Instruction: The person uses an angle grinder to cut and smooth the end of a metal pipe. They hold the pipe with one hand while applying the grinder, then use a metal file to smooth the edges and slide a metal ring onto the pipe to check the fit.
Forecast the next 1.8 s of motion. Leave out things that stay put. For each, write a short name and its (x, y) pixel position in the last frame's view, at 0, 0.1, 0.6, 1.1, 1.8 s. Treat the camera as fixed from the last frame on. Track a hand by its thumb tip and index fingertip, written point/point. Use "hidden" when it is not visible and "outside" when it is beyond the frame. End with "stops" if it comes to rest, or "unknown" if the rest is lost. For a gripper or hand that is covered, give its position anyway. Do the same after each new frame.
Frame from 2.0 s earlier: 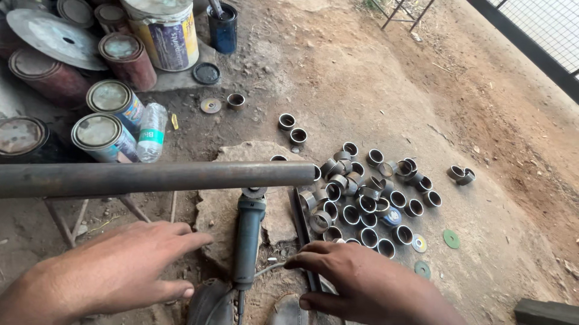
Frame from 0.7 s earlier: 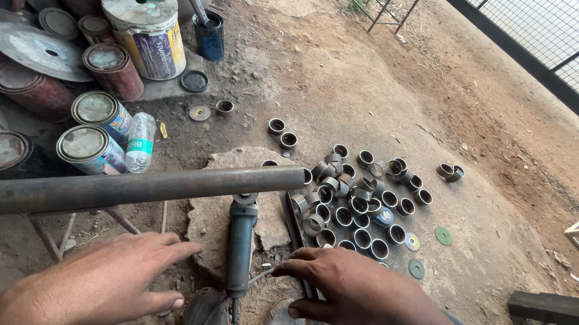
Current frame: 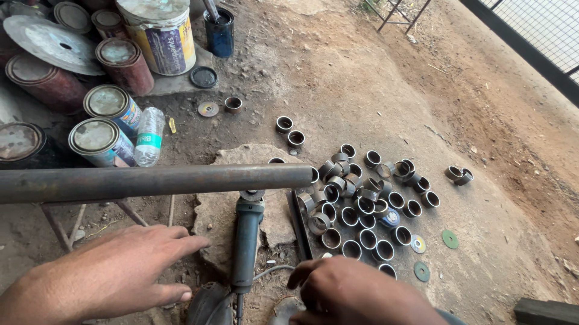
right hand: (302, 310)/(320, 308) (304, 303)/(306, 308) outside outside (291, 318)/(304, 324)

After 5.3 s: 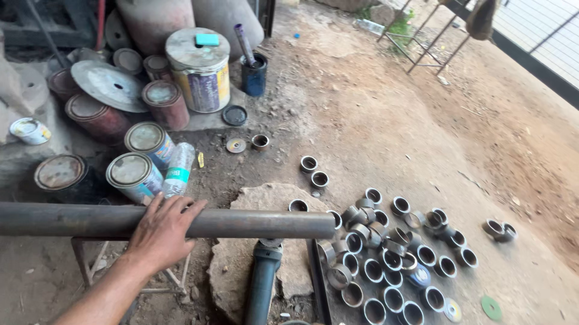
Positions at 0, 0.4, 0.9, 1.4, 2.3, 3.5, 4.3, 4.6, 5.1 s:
long steel pipe: (167, 222) (178, 224) (168, 221) (107, 229) (113, 227) stops
left hand: (192, 241)/(205, 195) (207, 236)/(214, 195) (208, 243)/(217, 196) (224, 255)/(241, 205) stops

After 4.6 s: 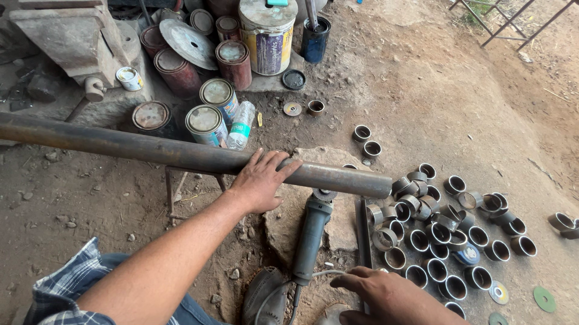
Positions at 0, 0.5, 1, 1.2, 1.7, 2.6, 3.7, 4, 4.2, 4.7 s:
long steel pipe: (196, 157) (196, 157) (196, 156) (196, 156) (197, 156) (197, 156) (198, 185) (195, 188) (197, 188) (197, 158)
right hand: (345, 319)/(331, 279) (345, 318)/(332, 280) (345, 318)/(333, 281) (345, 318)/(334, 282) (344, 318)/(335, 283) (345, 317)/(336, 281) (343, 305)/(329, 271) (341, 307)/(329, 271) (340, 306)/(328, 270) (358, 302)/(332, 269)

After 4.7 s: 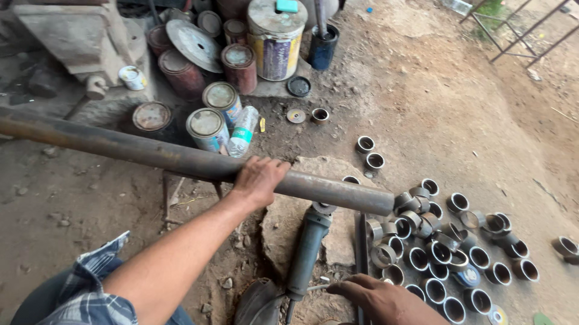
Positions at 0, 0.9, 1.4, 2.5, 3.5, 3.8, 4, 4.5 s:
long steel pipe: (197, 163) (221, 164) (228, 163) (235, 164) (239, 163) (235, 162) (232, 164) (221, 161)
left hand: (266, 186)/(283, 172) (269, 184)/(287, 161) (270, 182)/(287, 157) (275, 193)/(287, 155) (272, 197)/(290, 158) (271, 197)/(289, 159) (271, 195)/(287, 159) (261, 192)/(280, 158)
right hand: (353, 318)/(328, 282) outside/(333, 289) (355, 310)/(348, 274) (388, 273)/(390, 248) (334, 303)/(335, 274) stops

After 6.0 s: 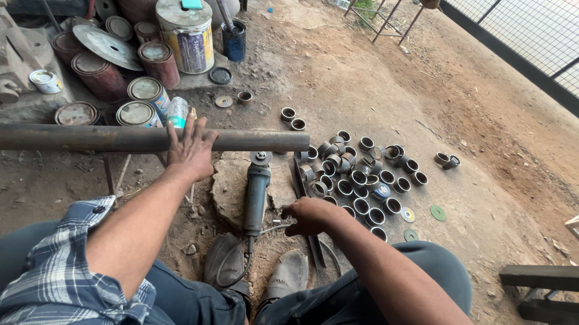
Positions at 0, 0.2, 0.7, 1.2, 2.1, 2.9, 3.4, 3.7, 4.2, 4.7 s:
long steel pipe: (155, 139) (155, 139) (156, 140) (156, 139) (174, 140) (199, 143) (213, 145) (202, 145) (170, 144) (174, 145)
short metal ring: (362, 169) (362, 169) (362, 169) (362, 169) (362, 169) (362, 169) (370, 173) (368, 174) (333, 150) (319, 146)
left hand: (201, 162)/(214, 130) (202, 163)/(213, 129) (204, 161)/(217, 124) (203, 165)/(216, 131) (223, 163)/(230, 121) (224, 163)/(227, 129) stops
right hand: (288, 235)/(285, 219) (288, 235)/(285, 219) (288, 236)/(285, 219) (287, 233)/(285, 215) (341, 176)/(339, 159) (340, 187)/(341, 187) (373, 184)/(383, 171) (367, 183)/(376, 177) (334, 156)/(337, 157) (322, 148)/(319, 149)

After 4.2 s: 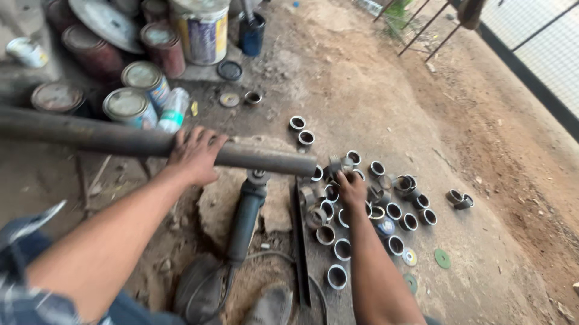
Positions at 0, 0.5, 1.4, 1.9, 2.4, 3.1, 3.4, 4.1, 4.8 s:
short metal ring: (339, 169) (325, 165) (323, 166) (320, 164) (319, 166) (323, 168) (318, 167) (321, 166) (313, 164)
right hand: (339, 175)/(342, 176) (328, 167)/(324, 166) (325, 162)/(323, 156) (329, 151)/(313, 152) (322, 151)/(308, 155) (372, 148)/(350, 147) (333, 137)/(310, 136) (351, 140)/(328, 134) (354, 138)/(326, 133)

